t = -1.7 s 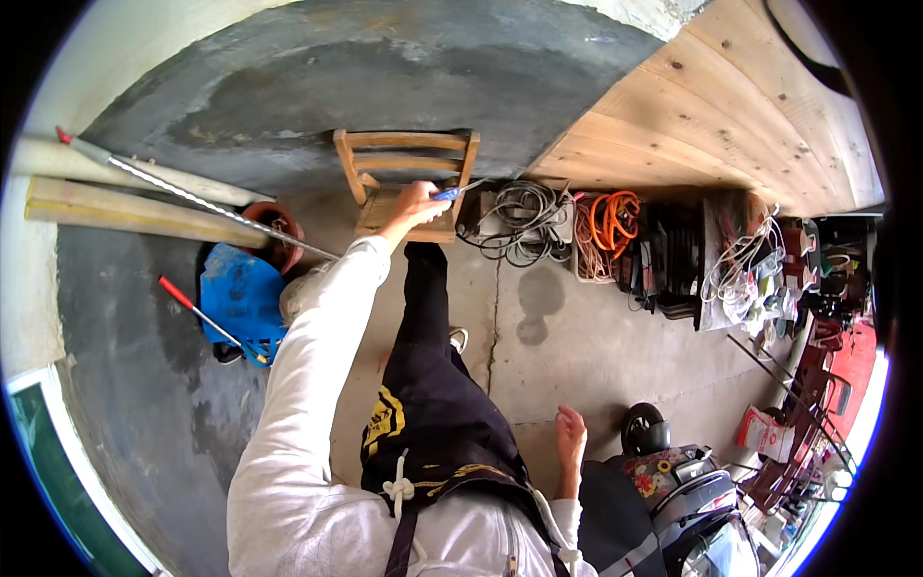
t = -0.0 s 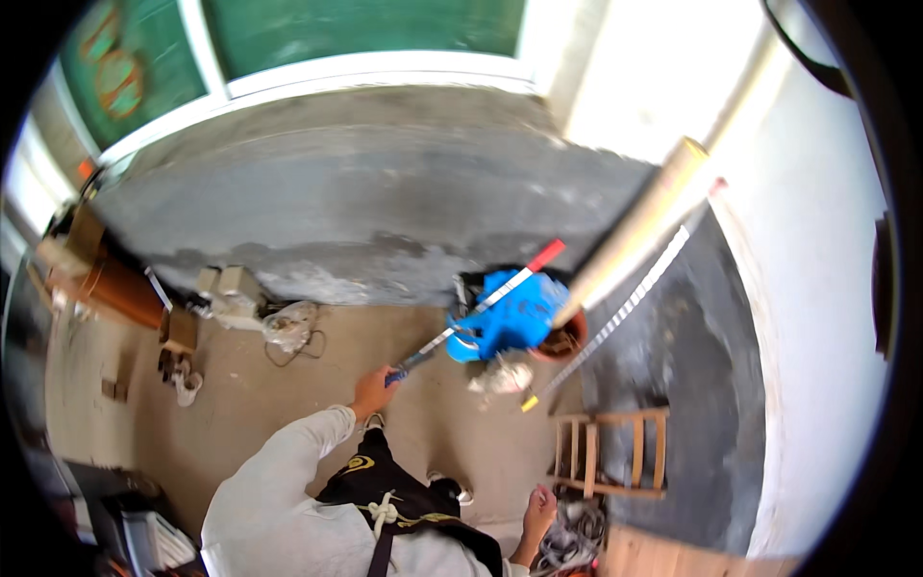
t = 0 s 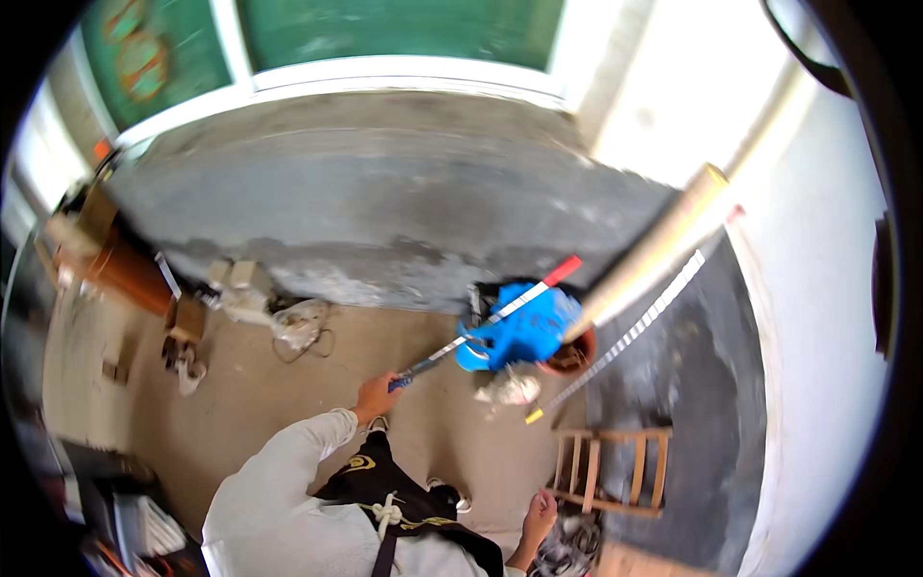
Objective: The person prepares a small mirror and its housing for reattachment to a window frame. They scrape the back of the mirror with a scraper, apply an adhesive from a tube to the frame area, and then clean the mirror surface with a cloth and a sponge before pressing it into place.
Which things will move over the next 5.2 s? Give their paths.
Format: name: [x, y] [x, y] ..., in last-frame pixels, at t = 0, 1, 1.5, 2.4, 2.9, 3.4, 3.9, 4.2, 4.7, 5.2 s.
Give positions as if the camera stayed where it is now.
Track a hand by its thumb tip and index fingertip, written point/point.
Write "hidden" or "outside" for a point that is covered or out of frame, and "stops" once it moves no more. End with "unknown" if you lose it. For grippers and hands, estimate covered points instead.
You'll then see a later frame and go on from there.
blue-handled scraper: [408, 376] [177, 292] [234, 191] [135, 185] [133, 150] [144, 142] [150, 144] [149, 142] [127, 162] [121, 174]
narrow black-handled scraper: hidden hidden hidden hidden hidden [116, 157] [116, 157] [116, 157] [116, 158] [116, 175]
left hand: [401, 386]/[396, 377] [179, 307]/[173, 301] [231, 218]/[221, 211] [101, 332]/[102, 332] [96, 286]/[95, 284] [101, 209]/[99, 204] [121, 163]/[120, 157] [116, 164]/[113, 160] [115, 168]/[111, 167] [115, 181]/[117, 183]
right hand: [537, 497]/[542, 491] [335, 300]/[333, 299] [239, 211]/[242, 205] [142, 195]/[144, 187] [139, 153]/[140, 147] [149, 144]/[151, 136] [154, 145]/[156, 138] [152, 143]/[154, 138] [125, 169]/[129, 167] [120, 181]/[124, 180]

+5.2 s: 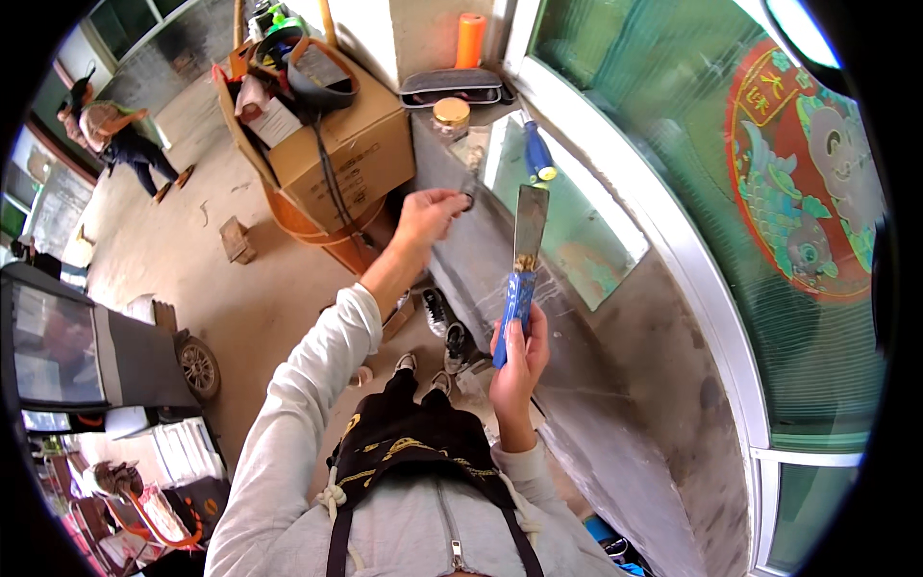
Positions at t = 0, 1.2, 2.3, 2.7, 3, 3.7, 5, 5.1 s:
blue-handled scraper: [522, 274] [438, 270] [243, 436] [232, 468] [233, 467] [234, 441] [230, 446] [229, 448]
narrow black-handled scraper: [472, 180] [489, 240] [255, 398] [221, 415] [220, 419] [226, 412] [218, 388] [219, 388]
left hand: [465, 198]/[465, 201] [436, 258]/[452, 268] [237, 438]/[245, 427] [230, 472]/[245, 466] [233, 471]/[246, 466] [236, 444]/[246, 440] [239, 457]/[222, 444] [239, 459]/[221, 446]
right hand: [518, 317]/[519, 300] [473, 257]/[459, 259] [266, 402]/[277, 402] [231, 414]/[240, 408] [228, 415]/[233, 408] [234, 412]/[243, 406] [224, 386]/[239, 392] [226, 386]/[240, 391]

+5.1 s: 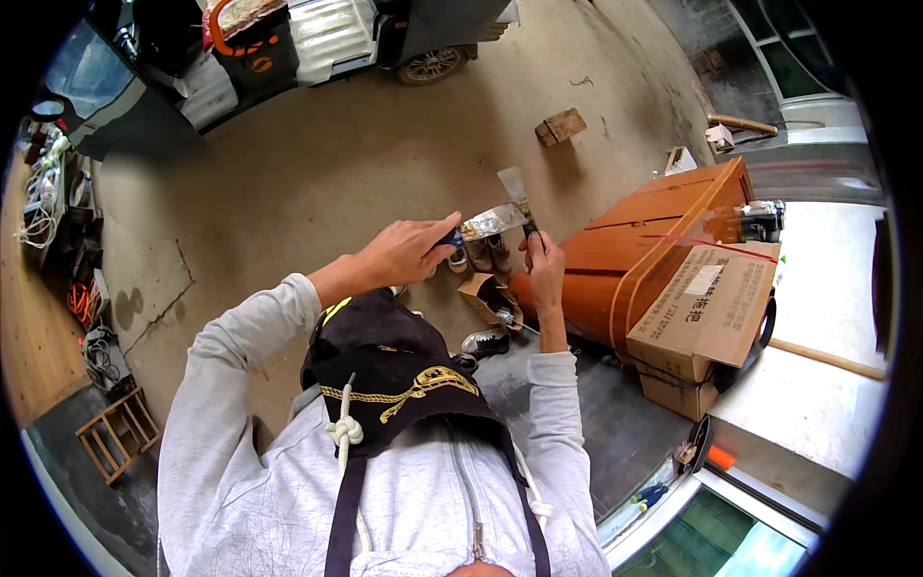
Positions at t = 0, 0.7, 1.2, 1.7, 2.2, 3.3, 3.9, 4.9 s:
blue-handled scraper: [461, 234] [471, 222] [440, 198] [473, 207] [442, 197] [485, 257] [488, 237] [491, 226]
narrow black-handled scraper: [526, 216] [529, 208] [514, 213] [525, 231] [533, 238] [540, 231] [538, 220] [533, 215]
left hand: [447, 249]/[458, 213] [472, 226]/[478, 241] [446, 200]/[454, 217] [469, 218]/[473, 191] [443, 211]/[441, 201] [479, 268]/[480, 251] [482, 241]/[475, 238] [485, 232]/[482, 217]
right hand: [533, 233]/[523, 249] [529, 224]/[532, 235] [516, 230]/[518, 241] [527, 240]/[514, 255] [539, 237]/[531, 251] [551, 236]/[523, 255] [541, 232]/[530, 266] [539, 224]/[520, 253]

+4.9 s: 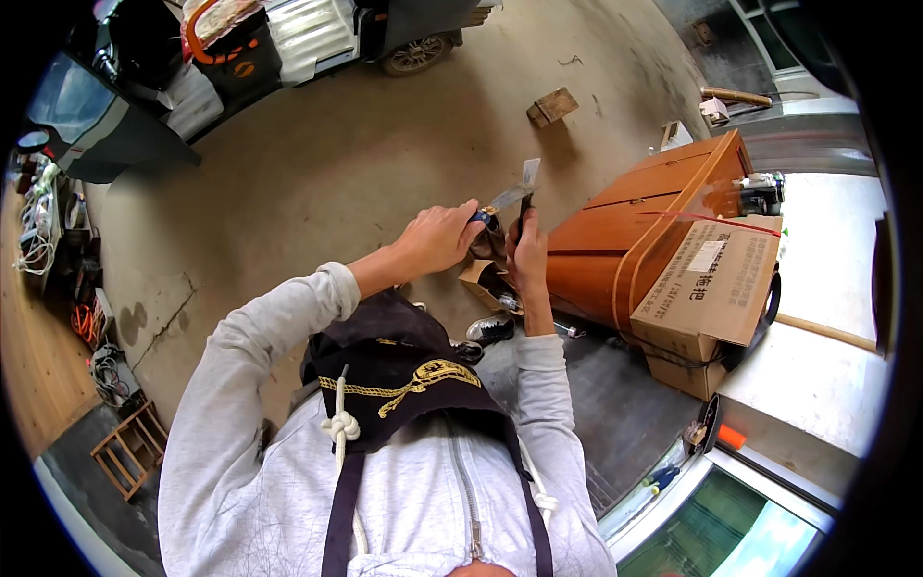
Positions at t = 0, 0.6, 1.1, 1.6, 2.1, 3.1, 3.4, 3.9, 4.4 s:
blue-handled scraper: [483, 215] [493, 204] [503, 211] [549, 234] [558, 238] [547, 215] [494, 219] [522, 218] [520, 228]
narrow black-handled scraper: [526, 201] [533, 217] [538, 235] [580, 281] [594, 279] [575, 247] [593, 252] [585, 257] [543, 257]
left hand: [477, 221]/[473, 206] [486, 209]/[487, 178] [490, 222]/[503, 196] [528, 238]/[558, 219] [541, 240]/[567, 222] [532, 228]/[550, 196] [485, 231]/[495, 201] [509, 232]/[522, 200] [509, 241]/[520, 212]
right hand: [533, 209]/[516, 240] [546, 207]/[528, 233] [554, 230]/[532, 251] [589, 285]/[565, 302] [598, 284]/[573, 305] [576, 251]/[565, 273] [588, 256]/[583, 271] [574, 262]/[566, 276] [542, 264]/[538, 282]

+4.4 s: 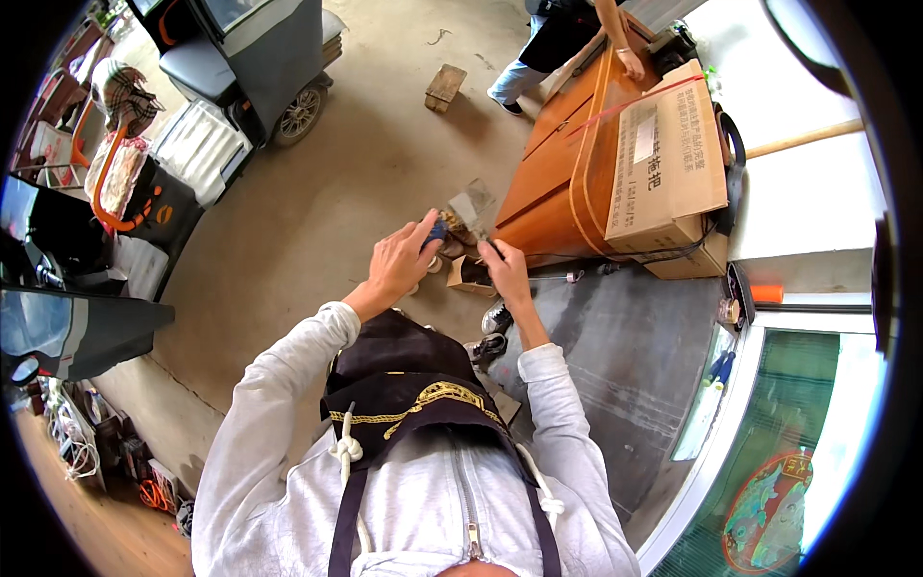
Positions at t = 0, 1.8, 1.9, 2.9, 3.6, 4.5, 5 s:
blue-handled scraper: [440, 226] [528, 247] [524, 259] [532, 303] [502, 264] [623, 331] [712, 345]
narrow black-handled scraper: [482, 237] [549, 263] [549, 265] [566, 319] [543, 305] [643, 421] [710, 410]
left hand: [437, 244]/[432, 212] [504, 252]/[504, 231] [499, 258]/[500, 236] [508, 285]/[518, 274] [486, 265]/[485, 259] [594, 332]/[611, 308] [688, 344]/[690, 330]
right hand: [483, 244]/[490, 260] [550, 270]/[537, 285] [550, 271]/[537, 287] [566, 327]/[562, 329] [547, 317]/[550, 320] [645, 425]/[639, 421] [716, 419]/[710, 409]

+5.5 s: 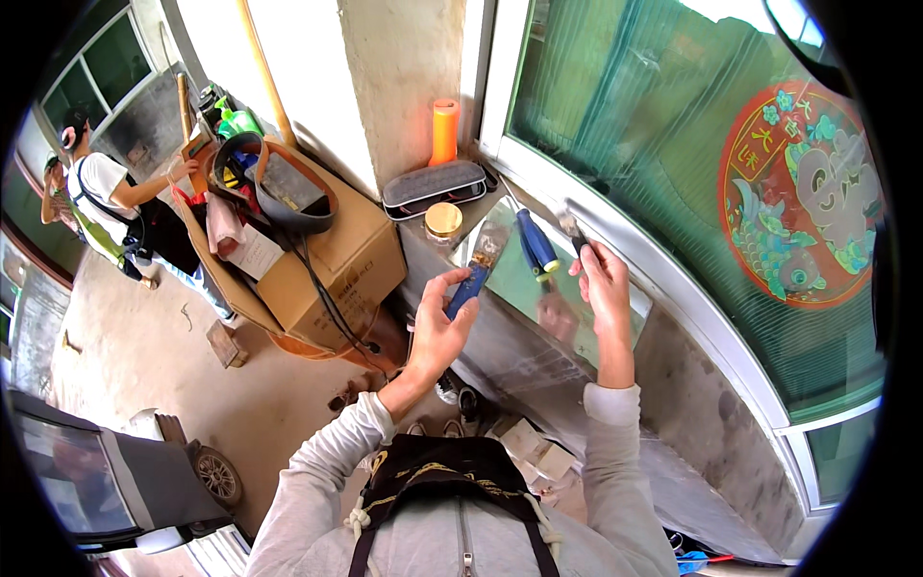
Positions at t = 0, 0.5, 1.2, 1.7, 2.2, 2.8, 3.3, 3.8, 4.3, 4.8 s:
blue-handled scraper: [476, 276] [461, 272] [467, 280] [526, 234] stops
narrow black-handled scraper: [578, 239] [554, 236] [563, 238] [569, 239] stops
small jar with gold lid: [443, 224] [443, 224] [443, 224] [443, 224] [443, 224] [452, 223] [663, 322] [679, 352] stops
dark gray zippered case: [434, 188] [434, 188] [434, 188] [434, 188] [434, 188] [434, 188] [434, 188] [452, 181] [443, 189] [532, 277]
left hand: [472, 304]/[465, 276] [473, 304]/[466, 275] [489, 328]/[477, 286] [548, 267]/[531, 230] [442, 252]/[419, 229] [408, 268]/[398, 238] [418, 234]/[410, 166] [434, 211]/[431, 171] [424, 212]/[425, 171] [496, 287]/[547, 243]
right hand: [584, 245]/[575, 241] [546, 250]/[567, 227] [562, 241]/[569, 230] [560, 245]/[564, 232] [530, 270]/[533, 254] [443, 237]/[469, 213] [655, 326]/[679, 310] [686, 355]/[714, 342] [584, 353]/[602, 318] [573, 358]/[618, 310]

